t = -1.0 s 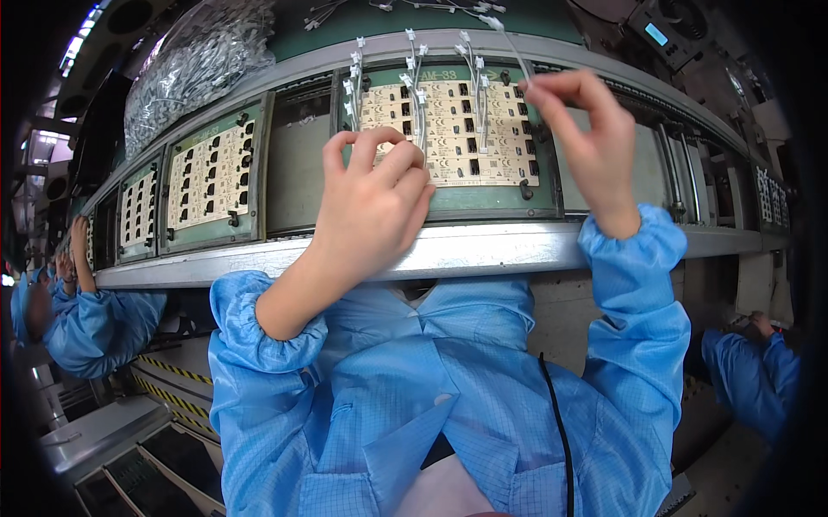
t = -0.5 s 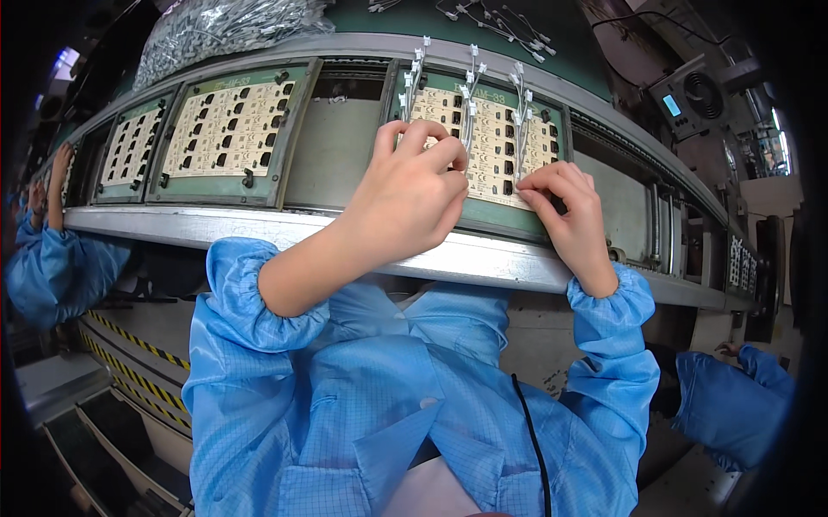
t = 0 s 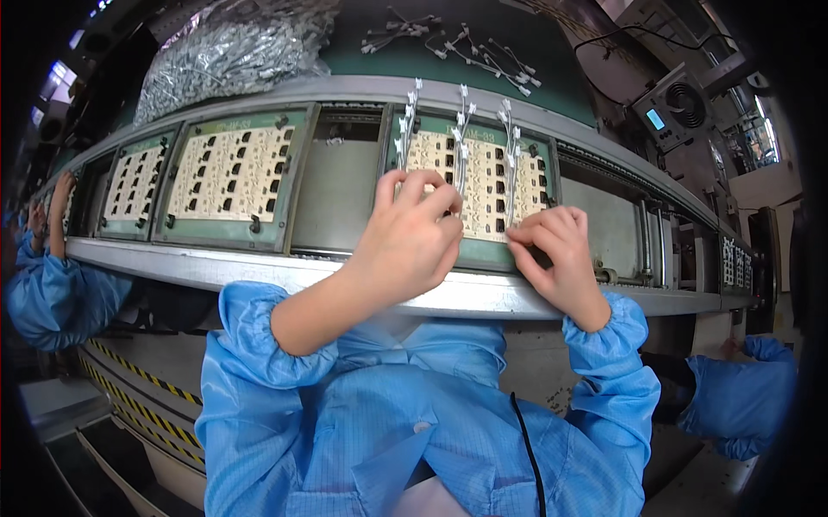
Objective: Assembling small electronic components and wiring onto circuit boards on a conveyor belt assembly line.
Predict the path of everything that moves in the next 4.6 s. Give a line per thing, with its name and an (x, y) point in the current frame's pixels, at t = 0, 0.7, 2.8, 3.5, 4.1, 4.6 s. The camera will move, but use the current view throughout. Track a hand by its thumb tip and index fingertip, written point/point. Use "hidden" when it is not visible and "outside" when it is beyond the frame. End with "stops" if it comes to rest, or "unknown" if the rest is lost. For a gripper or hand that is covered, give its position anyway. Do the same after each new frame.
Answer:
bunch of gray wires with white connectors: (462, 133) (462, 133) hidden (461, 176) (475, 144) (478, 139)
left hand: (453, 236)/(455, 230) (511, 143)/(503, 125) (499, 137)/(502, 124) (477, 120)/(498, 108) (477, 119)/(491, 100) (472, 116)/(488, 104)
right hand: (521, 245)/(521, 238) (537, 123)/(524, 115) (546, 137)/(530, 129) (557, 150)/(535, 126) (512, 128)/(503, 122) (525, 127)/(510, 119)

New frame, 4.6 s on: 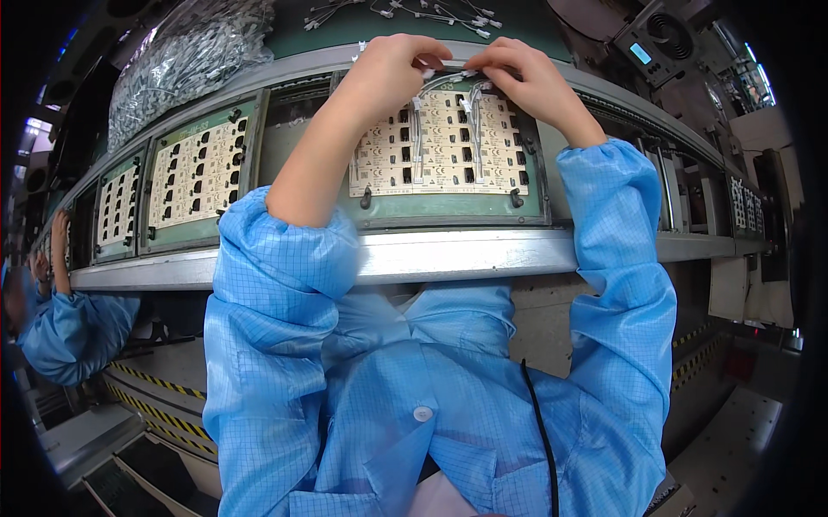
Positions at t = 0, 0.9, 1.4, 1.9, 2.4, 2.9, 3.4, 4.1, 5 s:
bunch of gray wires with white connectors: (472, 103) (473, 98) (474, 100) (484, 119) stops
bunch of gray wires with white connectors: (426, 89) (452, 78) (452, 85) (425, 117) stops
left hand: (427, 69)/(443, 54) (423, 85)/(425, 82) (433, 90)/(421, 85) (375, 61)/(379, 54) (329, 289)/(340, 280) (285, 364)/(290, 363) (271, 442)/(273, 423) (505, 500)/(494, 490) (256, 496)/(268, 496)
right hand: (488, 71)/(472, 65) (489, 72)/(473, 67) (488, 72)/(470, 70) (493, 80)/(478, 79) (553, 303)/(540, 307) (469, 371)/(459, 370) outside outside (580, 485)/(579, 493)

